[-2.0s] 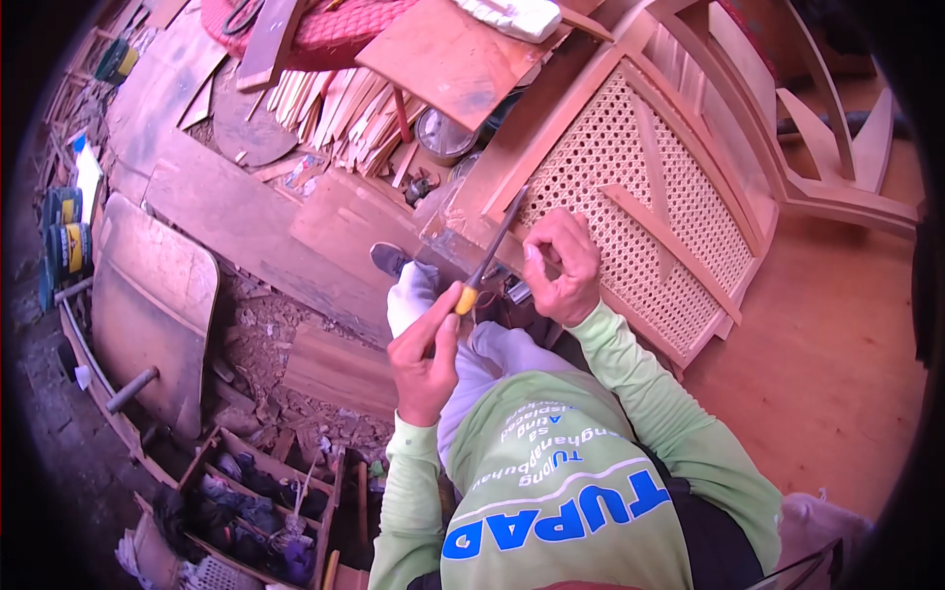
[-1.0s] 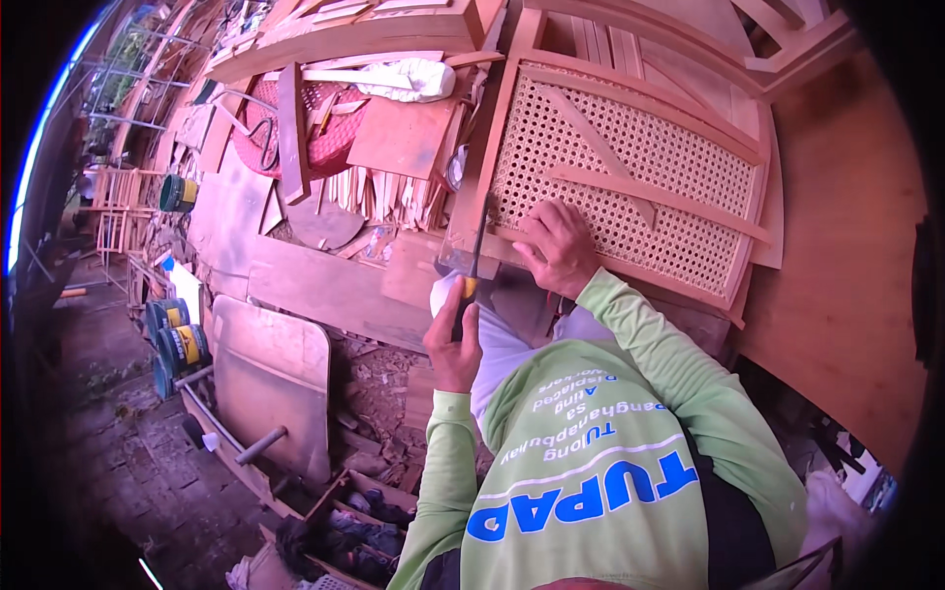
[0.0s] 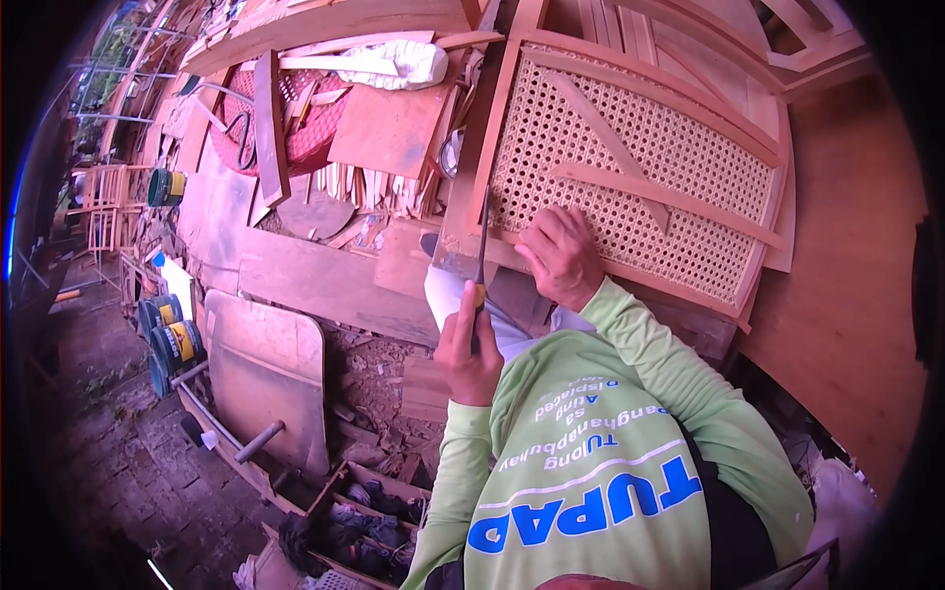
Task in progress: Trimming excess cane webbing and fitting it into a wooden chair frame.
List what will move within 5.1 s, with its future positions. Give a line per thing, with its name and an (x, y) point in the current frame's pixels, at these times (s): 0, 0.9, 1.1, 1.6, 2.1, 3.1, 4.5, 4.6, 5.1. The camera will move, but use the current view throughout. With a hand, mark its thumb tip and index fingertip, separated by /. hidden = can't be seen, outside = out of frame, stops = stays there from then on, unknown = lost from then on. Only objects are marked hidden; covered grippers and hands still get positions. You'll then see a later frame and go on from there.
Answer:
chisel with yellow and black handle: (480, 277) (474, 269) (450, 324) (479, 299) (482, 304) (478, 290) (438, 322) (433, 323) (441, 328)
left hand: (478, 314)/(467, 280) (471, 301)/(462, 269) (451, 360)/(434, 330) (474, 337)/(477, 319) (475, 344)/(486, 331) (467, 317)/(481, 304) (433, 351)/(455, 346) (429, 351)/(450, 345) (434, 356)/(457, 349)
right hand: (521, 249)/(528, 242) (517, 244)/(526, 237) (520, 245)/(527, 239) (529, 239)/(527, 223) (525, 241)/(526, 231) (527, 243)/(526, 235) (524, 214)/(526, 200) (508, 208)/(509, 194) (495, 198)/(496, 195)

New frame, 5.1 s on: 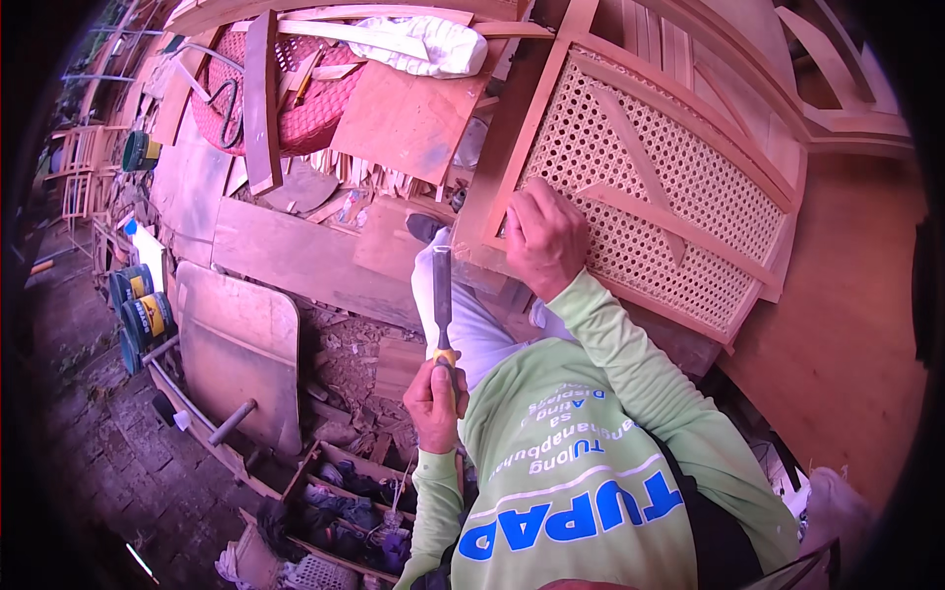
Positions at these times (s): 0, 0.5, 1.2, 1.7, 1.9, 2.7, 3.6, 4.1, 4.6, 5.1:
chisel with yellow and black handle: (443, 335) (487, 309) (498, 299) (505, 284) (503, 291) (507, 292) (511, 280) (511, 284) (471, 317) (421, 329)
left hand: (436, 365)/(457, 357) (483, 352)/(473, 320) (488, 326)/(499, 315) (497, 312)/(510, 307) (491, 322)/(505, 317) (504, 320)/(515, 316) (504, 307)/(517, 305) (505, 313)/(519, 312) (466, 347)/(476, 336) (438, 363)/(424, 347)
right hand: (515, 208)/(518, 206) (553, 243)/(559, 243) (555, 247)/(559, 243) (554, 245)/(557, 242) (555, 245)/(558, 244) (553, 253)/(557, 250) (561, 253)/(562, 250) (559, 250)/(559, 249) (550, 246)/(551, 216) (610, 236)/(607, 207)

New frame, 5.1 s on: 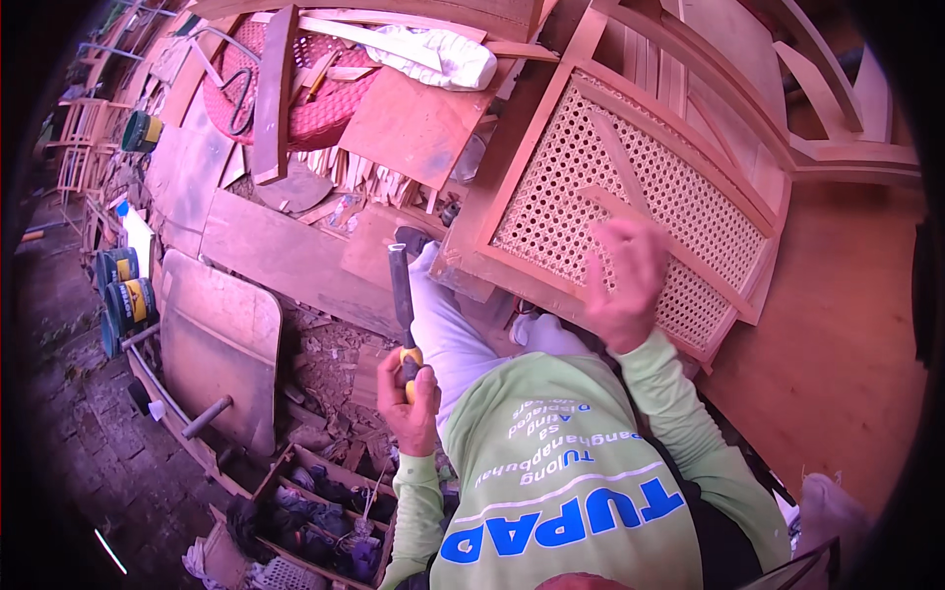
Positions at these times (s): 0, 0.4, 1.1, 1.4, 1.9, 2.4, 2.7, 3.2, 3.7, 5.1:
chisel with yellow and black handle: (408, 333) (327, 231) (357, 111) stops
long mitered wooden strip: (676, 249) (677, 254) (678, 257) (662, 290) (649, 319) (650, 344) (644, 278) (643, 266) (643, 266) (629, 267)
short mitered wooden strip: (626, 174) (626, 174) (626, 174) (626, 174) (629, 207) (614, 199) (515, 137) (494, 178) (489, 168) (523, 154)
curved wooden strip: (682, 143) (682, 143) (682, 143) (703, 165) (712, 168) (712, 168) (712, 168) (697, 164) (683, 147) (690, 151)
left hand: (422, 368)/(409, 353) (344, 272)/(326, 256) (449, 107)/(448, 78) (635, 149)/(653, 129) (643, 181)/(645, 157) (625, 212)/(617, 202) (510, 179)/(497, 110) (482, 236)/(479, 209) (468, 226)/(471, 187) (523, 160)/(539, 121)
right hand: (596, 252)/(595, 225) (671, 263)/(683, 241) (681, 270)/(684, 248) (662, 299)/(661, 280) (635, 330)/(638, 306) (622, 364)/(628, 336) (613, 294)/(615, 270) (668, 158)/(676, 143) (668, 154)/(668, 139) (639, 253)/(644, 233)

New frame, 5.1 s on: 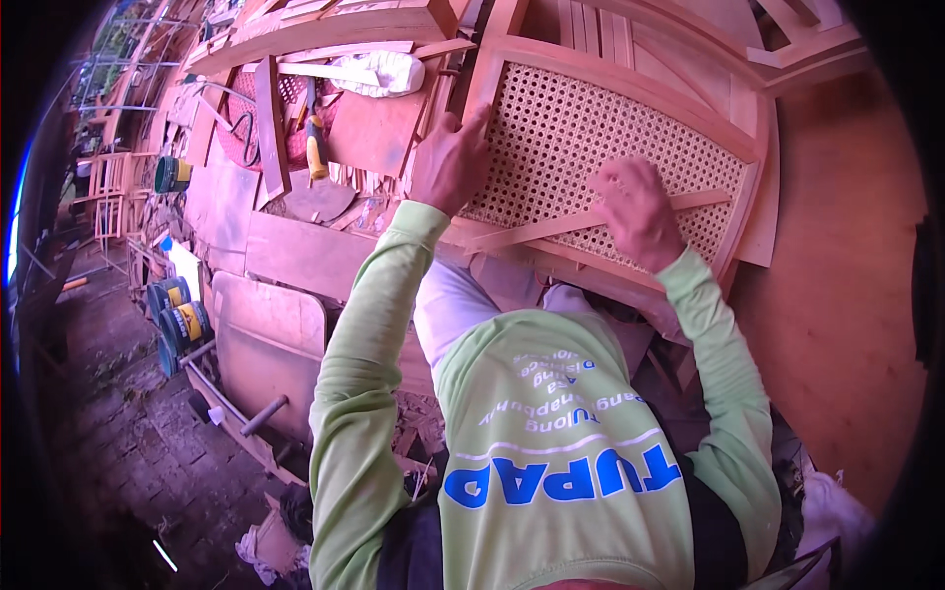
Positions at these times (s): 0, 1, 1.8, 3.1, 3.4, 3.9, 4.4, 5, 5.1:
long mitered wooden strip: (594, 218) (608, 239) (599, 233) (595, 254) (585, 251) (577, 247) (589, 252) stops
left hand: (479, 141)/(485, 104) (484, 153)/(485, 107) (478, 148)/(494, 101) (487, 151)/(499, 100) (466, 150)/(478, 103) (598, 248)/(606, 233) (441, 215)/(420, 207) (447, 209)/(433, 206) (416, 211)/(412, 211)
right hand: (600, 203)/(595, 181) (600, 250)/(586, 227) (596, 243)/(587, 224) (583, 254)/(579, 242) (560, 256)/(559, 243) (530, 241)/(531, 232) (575, 252)/(571, 246) (607, 249)/(614, 234) (691, 229)/(708, 222)

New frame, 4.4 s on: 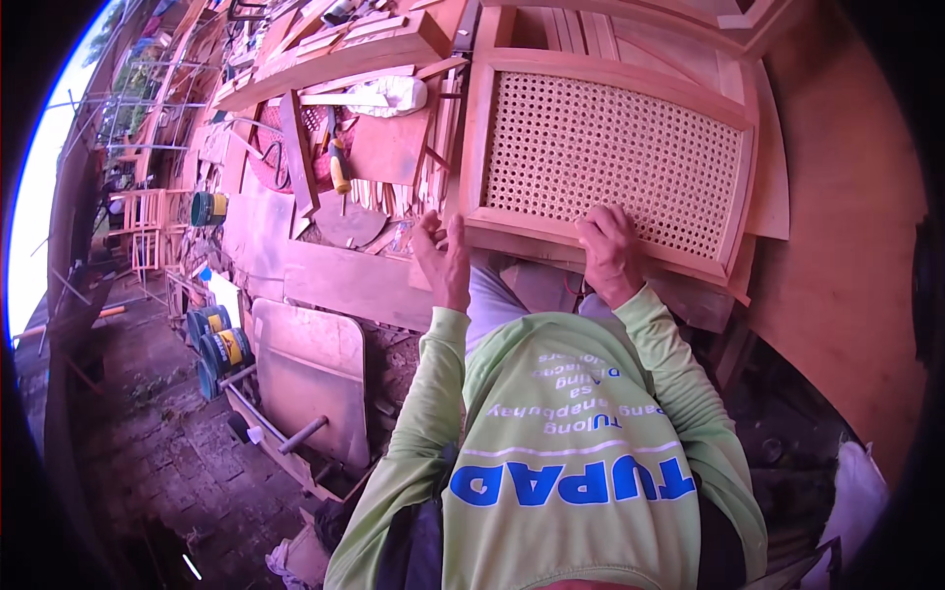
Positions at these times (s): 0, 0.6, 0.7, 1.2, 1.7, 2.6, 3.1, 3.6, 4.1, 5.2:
left hand: (456, 216)/(438, 212) (466, 215)/(453, 214) (436, 219)/(433, 220) (450, 204)/(441, 208) (451, 204)/(443, 208) (444, 206)/(439, 212) (496, 175)/(474, 151) (706, 208)/(735, 214) (709, 195)/(730, 204) (714, 199)/(731, 204)
right hand: (586, 238)/(581, 233) (616, 231)/(619, 214) (697, 201)/(712, 192) (713, 215)/(733, 174) (695, 251)/(728, 222) (623, 253)/(640, 247) stops

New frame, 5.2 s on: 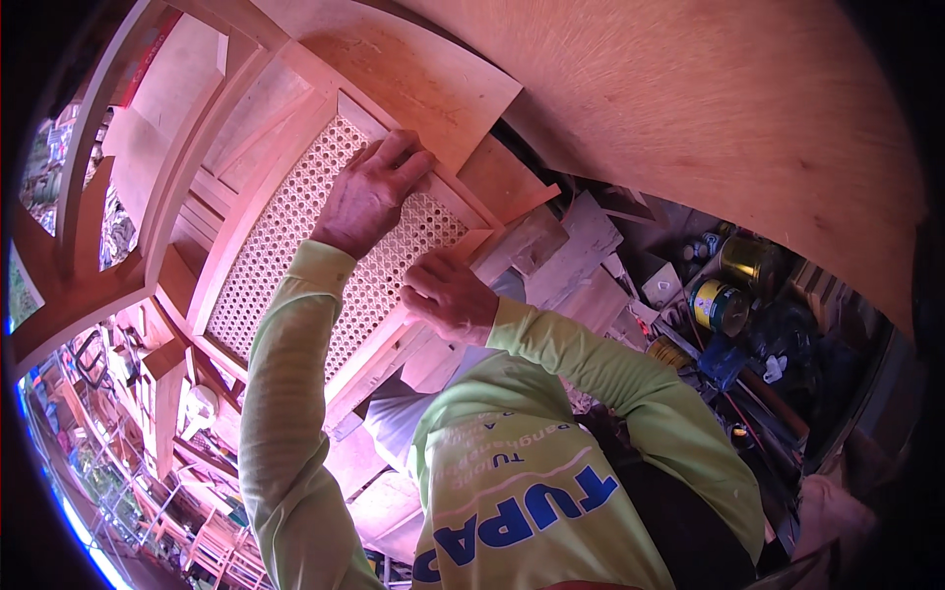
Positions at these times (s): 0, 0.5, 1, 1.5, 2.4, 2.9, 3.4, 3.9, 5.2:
long mitered wooden strip: (406, 310) (409, 315) (403, 315) (393, 326) stops
left hand: (411, 181)/(426, 162) (421, 186)/(427, 167) (418, 185)/(418, 156) (253, 399)/(241, 392) (314, 380)/(304, 375) (326, 391)/(309, 384) (327, 384)/(317, 386) (332, 384)/(328, 394) (328, 386)/(334, 394)
right hand: (409, 319)/(412, 298) (411, 324)/(413, 305) (404, 313)/(414, 298) (417, 157)/(423, 147) (456, 99)/(458, 93) (461, 98)/(460, 90) (456, 100)/(454, 94) (459, 113)/(460, 107) (221, 298)/(225, 251)

